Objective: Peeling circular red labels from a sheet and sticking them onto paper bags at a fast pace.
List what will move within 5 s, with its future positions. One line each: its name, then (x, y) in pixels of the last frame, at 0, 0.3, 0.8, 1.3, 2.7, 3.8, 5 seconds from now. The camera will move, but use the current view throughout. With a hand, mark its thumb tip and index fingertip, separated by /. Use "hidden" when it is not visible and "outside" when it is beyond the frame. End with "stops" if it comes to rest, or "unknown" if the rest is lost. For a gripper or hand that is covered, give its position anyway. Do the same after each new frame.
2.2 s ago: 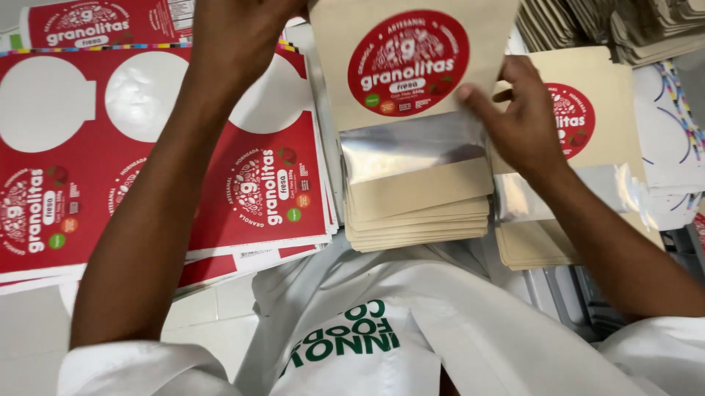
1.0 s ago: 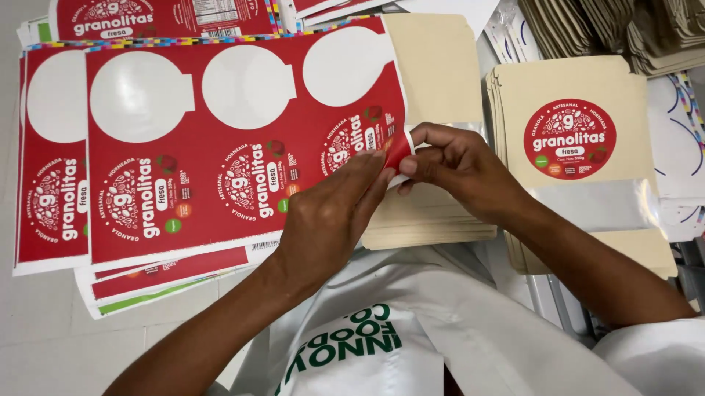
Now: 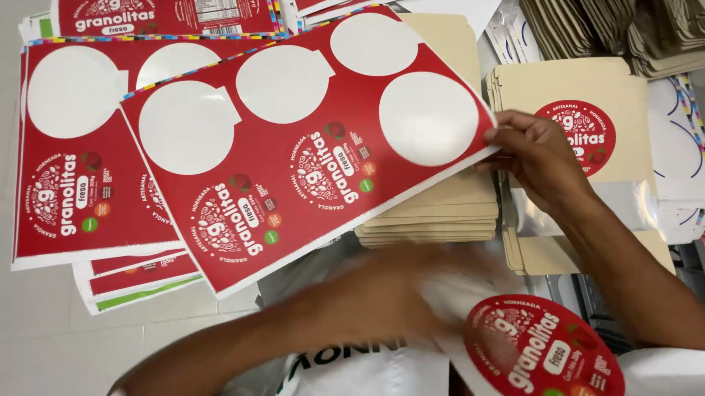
red label sheet: (303, 143) (302, 141) (346, 113) (373, 105) outside stops
round red label: (333, 165) (327, 166) (294, 116) (397, 349) (397, 349) (397, 349) (408, 350)
round red label: (233, 220) (233, 220) (233, 220) (309, 177) (330, 24) (412, 85) (562, 130)
paper bag with window: (441, 187) (441, 187) (441, 187) (441, 187) (441, 187) (441, 187) (573, 152)
left hand: (473, 326)/(491, 281) (370, 192)/(353, 160) (248, 109)/(263, 133) (357, 224)/(339, 169) (284, 68)/(266, 20) (378, 88)/(360, 92) (435, 314)/(427, 310)
right hand: (488, 131)/(476, 129) (390, 185)/(370, 178) (423, 147)/(414, 119) (455, 129)/(436, 113) outside/(390, 13) (430, 86)/(453, 85) (611, 150)/(635, 131)

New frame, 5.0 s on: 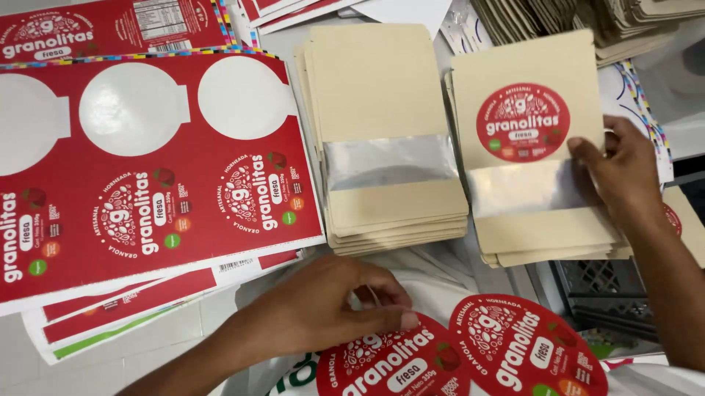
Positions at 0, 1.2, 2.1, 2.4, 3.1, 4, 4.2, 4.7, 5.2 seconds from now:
round red label: (527, 351) (527, 351) (527, 351) (527, 351) (514, 223) (385, 94) (381, 102) (378, 102) (494, 76)
round red label: (391, 361) (384, 82) (382, 90) (427, 49) (522, 132) (522, 132) (522, 132) (522, 132) hidden
paper bag with window: (383, 130) (383, 130) (389, 124) (435, 96) (535, 150) stops
paper bag with window: hidden hidden hidden (388, 128) (388, 128) (388, 128) (388, 128) (384, 128) (506, 127)
left hand: (414, 322)/(407, 317) (352, 91)/(332, 102) (311, 13)/(301, 27) unknown
right hand: (569, 138)/(588, 119) (407, 95)/(426, 105) (395, 147)/(401, 98) (498, 86)/(507, 75) (548, 114)/(523, 128) (400, 116)/(417, 116) (401, 121)/(432, 99) (364, 176)/(350, 133) (549, 109)/(564, 90)

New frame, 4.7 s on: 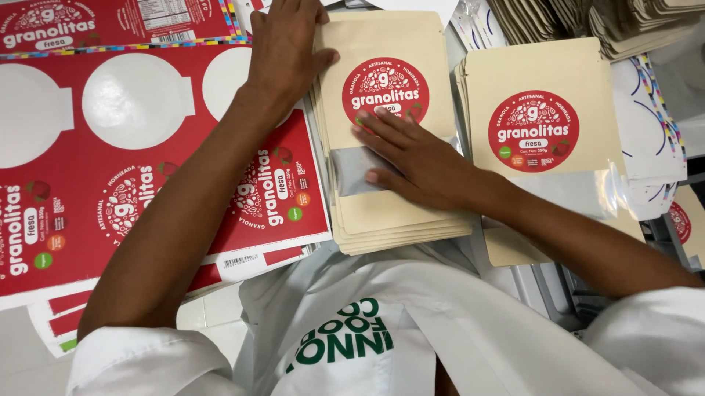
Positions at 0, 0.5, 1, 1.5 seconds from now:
red label sheet: (149, 167) (149, 167) (137, 164) (230, 158)
round red label: (386, 97) (506, 71) (532, 134) (532, 134)
paper bag with window: (391, 123) (516, 124) (545, 159) (545, 159)
left hand: (336, 55)/(321, 24) (330, 197)/(303, 114) (310, 203)/(304, 203) (373, 185)/(372, 170)
right hand: (369, 172)/(355, 128) (562, 106)/(578, 86) (510, 132)/(495, 136) (399, 174)/(383, 172)

